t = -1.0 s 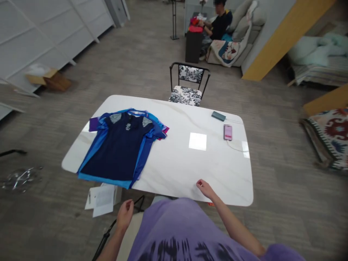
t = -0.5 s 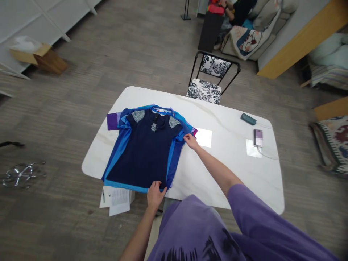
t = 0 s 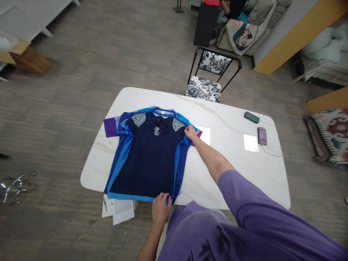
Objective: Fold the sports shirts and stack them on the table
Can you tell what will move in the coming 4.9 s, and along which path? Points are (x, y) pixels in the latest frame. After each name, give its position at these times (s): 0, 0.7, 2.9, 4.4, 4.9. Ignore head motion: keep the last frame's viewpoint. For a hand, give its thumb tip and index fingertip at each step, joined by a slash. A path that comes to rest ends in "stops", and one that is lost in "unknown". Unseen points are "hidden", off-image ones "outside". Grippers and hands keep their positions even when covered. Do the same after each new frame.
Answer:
navy T-shirt with grey shoulders: (151, 154) (168, 159) (225, 168) (233, 173) (232, 174)
left hand: (169, 197)/(170, 195) (206, 206)/(205, 208) unknown
right hand: (185, 131)/(186, 130) (214, 130)/(210, 128) (220, 203)/(219, 200) (277, 205)/(275, 202) (272, 204)/(269, 202)

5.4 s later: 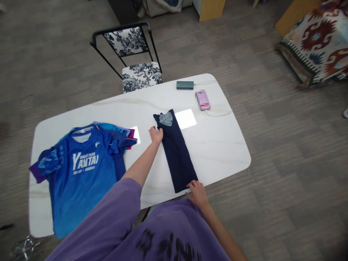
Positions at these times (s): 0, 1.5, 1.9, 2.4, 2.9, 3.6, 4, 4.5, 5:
navy T-shirt with grey shoulders: (177, 152) (175, 170) (174, 147) (174, 145) (177, 158) (227, 150) (226, 134) (226, 137) (226, 137)
right hand: (189, 190)/(187, 187) (189, 223)/(190, 216) (176, 136)/(180, 132) (177, 145)/(182, 145) (181, 172)/(185, 172) (261, 147)/(259, 147) (258, 146)/(258, 144) (232, 154)/(229, 143) (155, 164)/(157, 161)

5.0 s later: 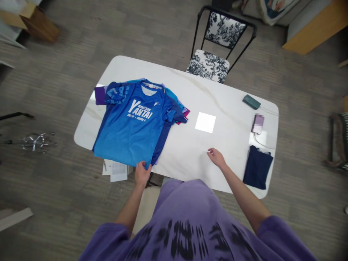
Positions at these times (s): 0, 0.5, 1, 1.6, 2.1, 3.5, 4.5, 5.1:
blue Yantai marathon T-shirt: (135, 123) (134, 125) (143, 127) (207, 144) (220, 146) (216, 147) (226, 153) (225, 150)
left hand: (151, 165)/(147, 163) (142, 166)/(141, 166) (154, 174)/(154, 176) (233, 191)/(229, 187) (219, 123)/(216, 116) (187, 117)/(183, 113) (227, 119)/(223, 118) (220, 134)/(222, 129)
right hand: (209, 152)/(208, 151) (166, 111)/(170, 109) (186, 110)/(187, 112) (252, 132)/(252, 133) (233, 129)/(238, 122) (188, 176)/(189, 176) (204, 184)/(205, 182) (208, 183)/(209, 180)

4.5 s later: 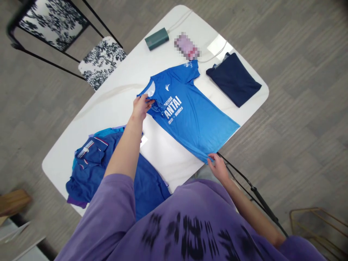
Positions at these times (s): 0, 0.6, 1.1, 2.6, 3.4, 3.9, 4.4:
blue Yantai marathon T-shirt: (190, 115) (191, 111) (189, 111) (194, 112) (194, 115) (191, 118) (186, 122)
left hand: (148, 93)/(146, 96) (167, 108)/(163, 102) (144, 99)/(141, 98) (179, 86)/(176, 78) (202, 68)/(199, 64) (165, 75)/(165, 83) (156, 98)/(151, 95)
right hand: (208, 160)/(207, 156) (211, 154)/(210, 148) (201, 151)/(200, 147) (205, 151)/(204, 146) (241, 121)/(241, 121) (231, 138)/(230, 138) (221, 145)/(220, 144)

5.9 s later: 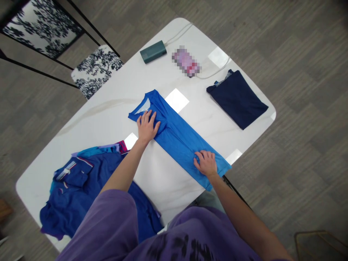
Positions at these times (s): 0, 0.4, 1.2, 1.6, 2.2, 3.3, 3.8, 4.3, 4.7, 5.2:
blue Yantai marathon T-shirt: (179, 139) (179, 139) (184, 148) (191, 162) (176, 153) (173, 144) (259, 176) (246, 97) (237, 97) (237, 97)
left hand: (160, 122)/(157, 112) (163, 135)/(154, 122) (219, 209)/(219, 213) (225, 241)/(219, 246) (144, 197)/(146, 183) (141, 161)/(141, 161) outside (242, 84)/(223, 92) (225, 165)/(213, 163) (187, 257)/(185, 259)
right hand: (195, 159)/(195, 154) (196, 161)/(196, 154) (237, 180)/(238, 175) (252, 215)/(249, 206) (193, 155)/(196, 147) (177, 130)/(181, 124) outside (300, 42)/(295, 31) (251, 93)/(243, 79) (226, 116)/(221, 111)

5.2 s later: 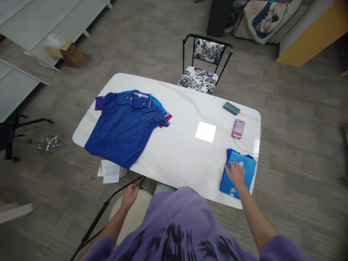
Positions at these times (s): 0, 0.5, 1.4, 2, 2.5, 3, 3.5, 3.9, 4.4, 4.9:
dark blue polo with striped trim: (125, 129) (125, 130) (125, 129) (129, 132) (165, 142) (174, 146) (174, 145) (179, 146) (179, 150) (182, 146)
left hand: (141, 186)/(137, 186) (120, 163)/(120, 159) (110, 164)/(112, 165) (126, 172)/(127, 174) (185, 184)/(186, 185) (183, 165)/(180, 156) (181, 168)/(177, 153) (185, 169)/(182, 153) (180, 118)/(177, 111) (182, 113)/(179, 105)
right hand: (226, 166)/(226, 163) (159, 135)/(161, 135) (152, 106)/(155, 108) (164, 114)/(168, 112) (210, 126)/(211, 123) (213, 139)/(217, 135) (211, 137)/(216, 128) (209, 143)/(218, 130) (197, 122)/(201, 116) (198, 118)/(205, 112)

